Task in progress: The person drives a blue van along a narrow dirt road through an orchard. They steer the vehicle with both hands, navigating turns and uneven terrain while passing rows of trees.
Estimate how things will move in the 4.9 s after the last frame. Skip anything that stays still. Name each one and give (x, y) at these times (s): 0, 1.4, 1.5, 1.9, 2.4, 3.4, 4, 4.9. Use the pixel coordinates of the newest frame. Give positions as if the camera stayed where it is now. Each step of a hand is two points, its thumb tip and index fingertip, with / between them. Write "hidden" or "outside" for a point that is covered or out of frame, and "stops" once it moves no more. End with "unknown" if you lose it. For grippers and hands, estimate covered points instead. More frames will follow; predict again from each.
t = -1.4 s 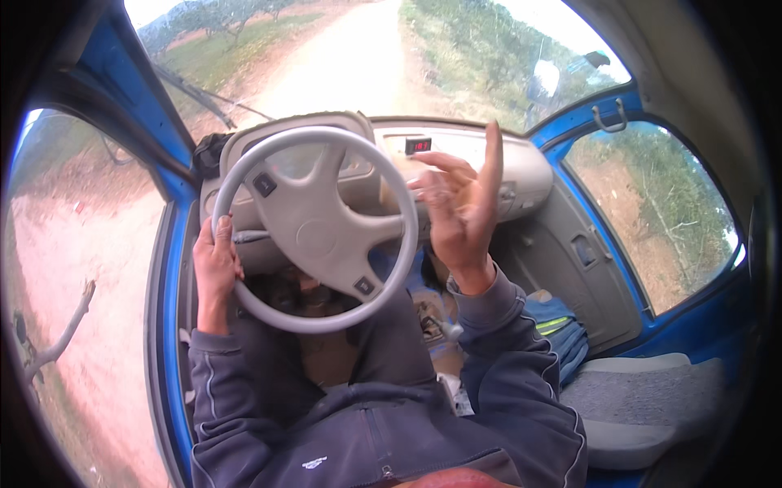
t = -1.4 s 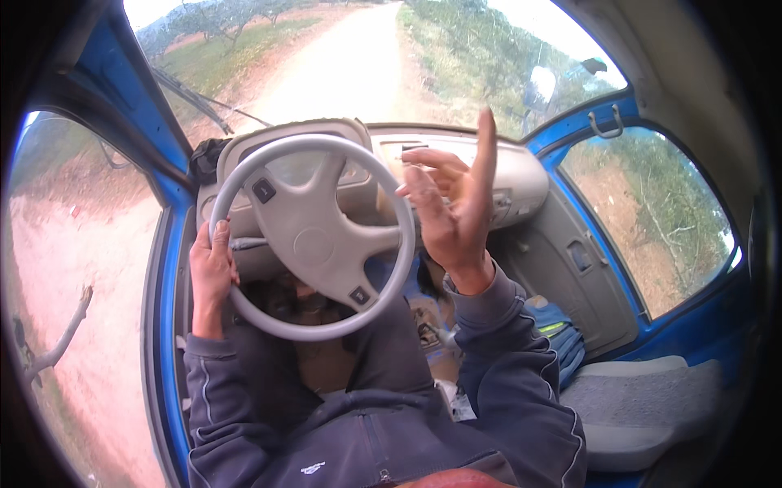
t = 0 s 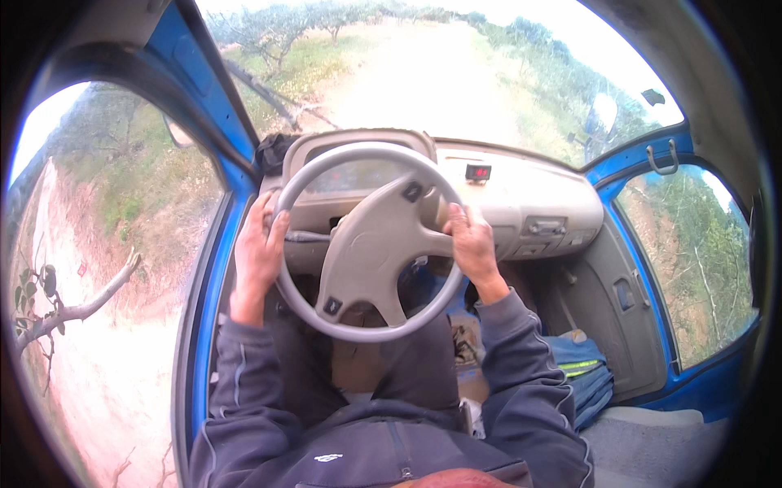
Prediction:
grey steering wheel: (371, 245) (356, 241) (347, 242) (369, 242) stops
left hand: (285, 213)/(270, 194) (270, 228)/(274, 232) (264, 228)/(268, 234) (285, 251)/(288, 255) (288, 261)/(291, 264) (292, 284)/(297, 286) (308, 300)/(313, 304) (286, 245)/(287, 252)
right hand: (452, 207)/(451, 214) (545, 355)/(607, 245) (526, 337)/(575, 220) (415, 336)/(399, 316) (526, 387)/(586, 320) (479, 265)/(480, 282) (618, 315)/(686, 206) (441, 279)/(448, 267)

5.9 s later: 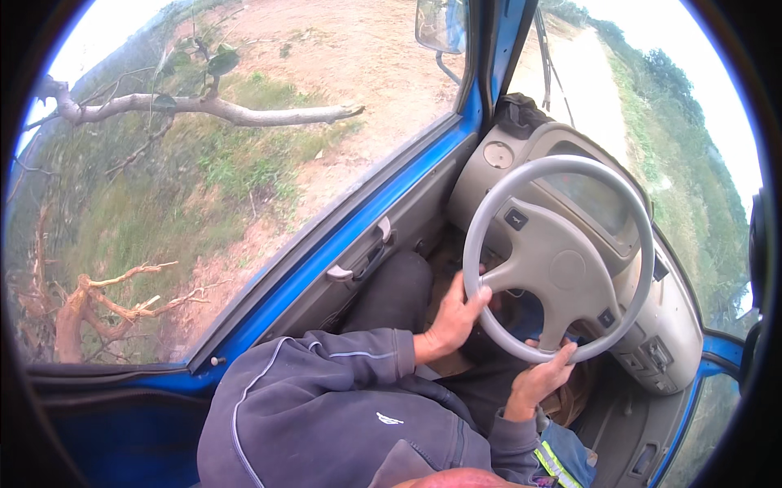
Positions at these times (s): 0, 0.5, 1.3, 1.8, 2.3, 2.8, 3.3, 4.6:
grey steering wheel: (562, 262) (573, 275) (552, 271) (553, 269) (561, 277) stops
left hand: (487, 287)/(483, 272) (598, 195)/(580, 189) (466, 265)/(469, 271) (502, 343)/(505, 343) (474, 315)/(472, 318) (472, 277)/(470, 280) (477, 244)/(475, 238) (478, 218)/(484, 229)
right hand: (575, 345)/(564, 336) (649, 233)/(643, 234) (681, 402)/(727, 381) (624, 346)/(641, 337) (640, 269)/(640, 261) (636, 306)/(622, 304) (591, 346)/(581, 341) (626, 302)/(623, 300)

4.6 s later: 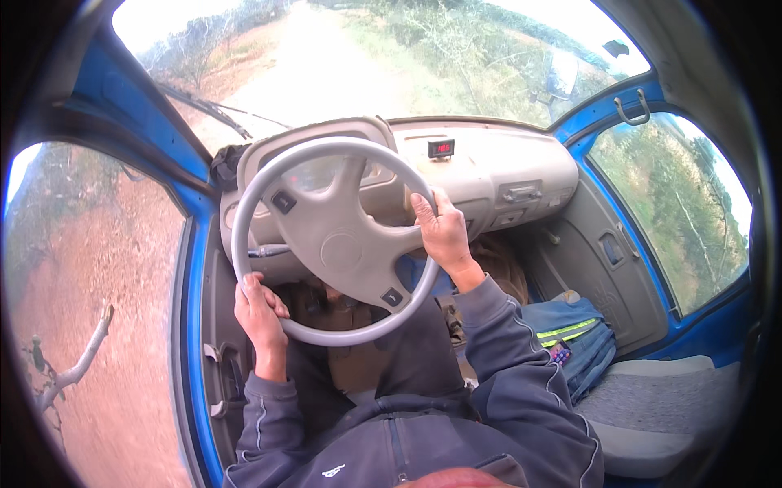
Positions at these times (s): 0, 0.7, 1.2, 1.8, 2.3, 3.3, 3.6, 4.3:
left hand: (246, 277)/(262, 276) (249, 282)/(264, 282) (246, 274)/(262, 274) (242, 252)/(258, 254) (239, 244)/(254, 246) (251, 222)/(265, 226) (245, 224)/(259, 228) (241, 255)/(257, 255)
right hand: (415, 196)/(419, 196) (413, 191)/(417, 193) (419, 200)/(424, 210) (427, 221)/(428, 231) (431, 231)/(428, 242) (438, 251)/(433, 259) (432, 250)/(427, 255) (428, 224)/(426, 226)

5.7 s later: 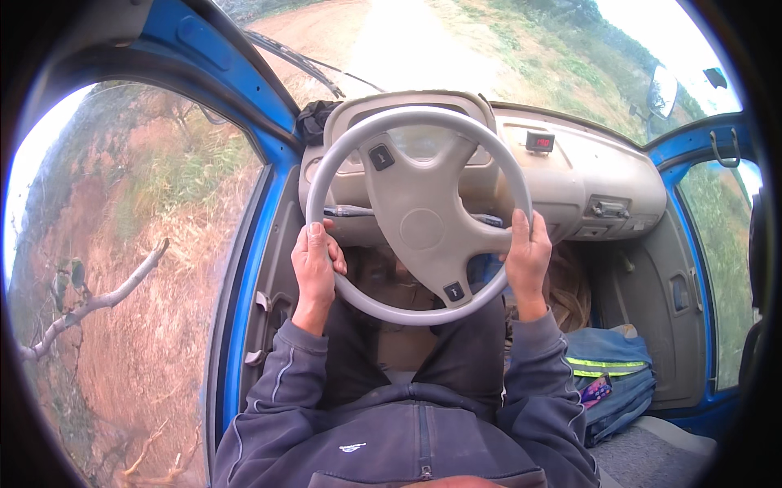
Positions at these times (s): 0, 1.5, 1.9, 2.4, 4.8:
left hand: (314, 223)/(331, 224) (336, 183)/(329, 186) (329, 202)/(328, 207) (315, 202)/(318, 208) (346, 198)/(344, 199)
right hand: (519, 211)/(514, 211) (498, 148)/(500, 147) (503, 154)/(506, 153) (495, 158)/(496, 163) (533, 181)/(527, 192)

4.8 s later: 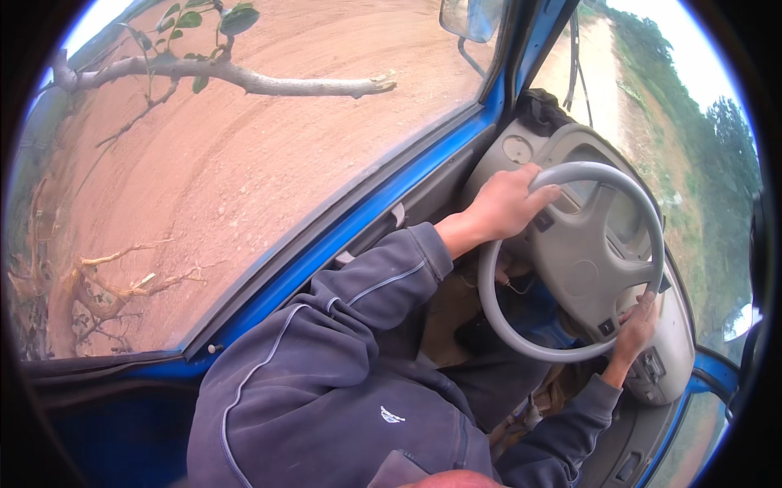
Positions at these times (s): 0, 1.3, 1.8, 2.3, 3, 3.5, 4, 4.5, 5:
grey steering wheel: (575, 267) (572, 268) (573, 268) (573, 267) (568, 262) (569, 266) (564, 253) (560, 258) (568, 263)
left hand: (556, 191)/(541, 187) (547, 180)/(533, 183) (583, 172)/(566, 167) (552, 171)/(536, 175) (537, 156)/(525, 168) (533, 163)/(525, 173) (514, 160)/(508, 169) (496, 196)/(493, 205) (561, 184)/(550, 178)
right hand: (652, 294)/(637, 296) (639, 300)/(623, 306) (606, 333)/(591, 331) (632, 310)/(616, 312) (623, 307)/(608, 309) (626, 304)/(613, 306) (634, 285)/(626, 282) (627, 266)/(629, 260) (632, 315)/(617, 314)

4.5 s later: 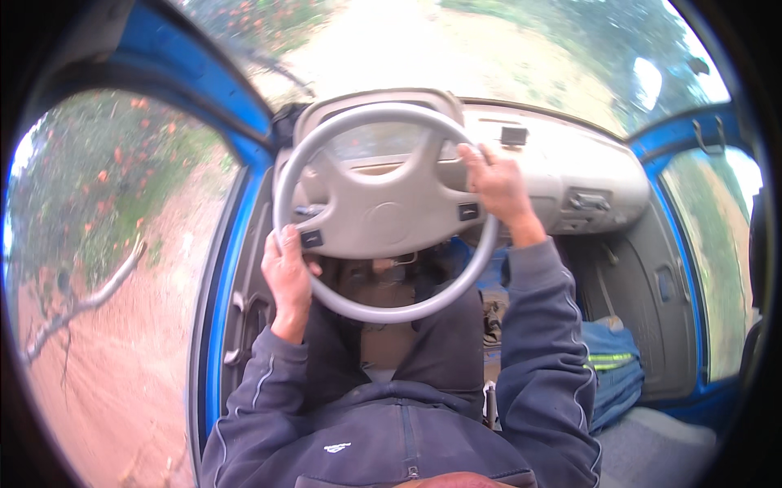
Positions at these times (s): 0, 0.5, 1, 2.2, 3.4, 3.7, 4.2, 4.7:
grey steering wheel: (386, 217) (402, 212) (410, 213) (396, 209) (398, 177) (399, 171) (396, 170) (394, 176)
left hand: (290, 224)/(300, 229) (321, 170)/(320, 169) (341, 148)/(335, 146) (335, 135)/(334, 133) (393, 98)/(386, 90) (433, 100)/(425, 85) (467, 122)/(462, 105) (472, 135)/(465, 116)
right hand: (465, 162)/(468, 152) (513, 194)/(504, 203) (519, 213)/(504, 221) (490, 188)/(486, 191) (474, 214)/(467, 218) (449, 239)/(447, 238) (411, 251)/(411, 249) (400, 257)/(390, 259)

